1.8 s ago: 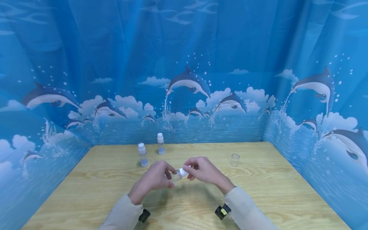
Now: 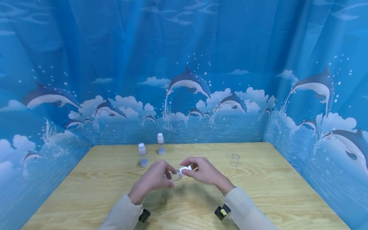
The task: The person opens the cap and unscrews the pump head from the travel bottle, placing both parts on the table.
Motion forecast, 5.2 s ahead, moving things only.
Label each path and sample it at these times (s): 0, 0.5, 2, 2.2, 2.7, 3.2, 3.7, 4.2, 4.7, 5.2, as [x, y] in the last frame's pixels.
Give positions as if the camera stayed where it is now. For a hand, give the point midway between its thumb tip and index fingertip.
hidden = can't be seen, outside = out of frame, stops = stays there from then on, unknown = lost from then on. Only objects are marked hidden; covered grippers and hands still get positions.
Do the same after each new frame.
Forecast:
white pump head: [185, 170] [185, 171] [188, 168] [191, 165] [199, 164] [217, 158] [230, 161] [237, 167] [241, 173] [240, 175]
right hand: [181, 169] [182, 170] [184, 171] [186, 169] [194, 166] [213, 162] [227, 165] [234, 168] [237, 172] [236, 173]

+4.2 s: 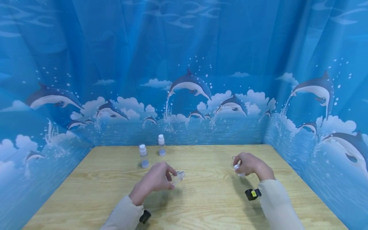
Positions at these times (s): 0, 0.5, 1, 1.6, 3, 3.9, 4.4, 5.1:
white pump head: [237, 169] [241, 175] [241, 177] [241, 177] [242, 183] stops
right hand: [235, 170] [238, 174] [237, 175] [236, 176] stops

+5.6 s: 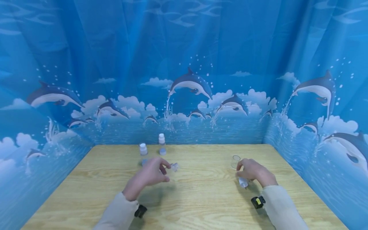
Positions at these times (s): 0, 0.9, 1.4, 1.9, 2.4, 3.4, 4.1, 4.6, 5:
clear travel bottle body: [170, 170] [146, 166] [154, 170] [156, 171] [156, 170] [159, 163] stops
clear travel bottle with white pump: [144, 155] [144, 155] [144, 155] [144, 155] [144, 155] [145, 153] [146, 152] [150, 144] [165, 145]
clear plastic cap: [143, 148] [143, 148] [143, 148] [143, 148] [143, 148] [143, 147] [144, 145] [150, 139] [168, 141]
left hand: [170, 176] [147, 168] [153, 173] [154, 174] [155, 175] [143, 158] [146, 159] [150, 155] [163, 158]
right hand: [237, 173] [227, 167] [226, 169] [226, 170] [225, 171] [211, 172] [211, 170] [212, 169] [212, 164]

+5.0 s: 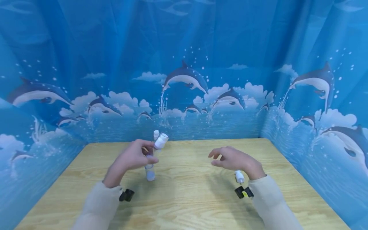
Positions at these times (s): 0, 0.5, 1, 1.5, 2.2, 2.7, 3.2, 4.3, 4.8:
clear travel bottle with white pump: [156, 146] [168, 160] [173, 169] [176, 176] [177, 176] [180, 178] stops
clear plastic cap: [162, 140] [176, 153] [181, 163] [186, 170] [185, 170] [187, 172] stops
left hand: [158, 156] [167, 171] [172, 179] [174, 184] [175, 184] stops
right hand: [209, 162] [203, 160] [196, 164] [192, 166] [187, 166] [185, 174] stops

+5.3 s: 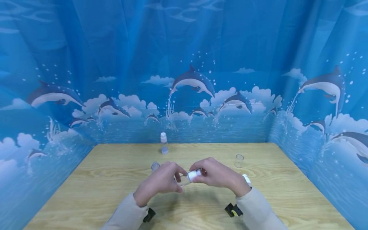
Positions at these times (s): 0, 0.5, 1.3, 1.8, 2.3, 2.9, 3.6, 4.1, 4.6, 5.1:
clear travel bottle with white pump: [187, 179] [188, 179] [186, 177] [183, 175] [181, 175] [181, 171] [181, 171] stops
clear plastic cap: [195, 174] [196, 174] [194, 171] [199, 165] [200, 166] [205, 163] [212, 160] [218, 160] stops
left hand: [185, 186] [186, 185] [183, 183] [181, 182] stops
right hand: [190, 178] [190, 178] [190, 172] [197, 166] [199, 166] [204, 164] [210, 162] [216, 160] [219, 160] [215, 161]

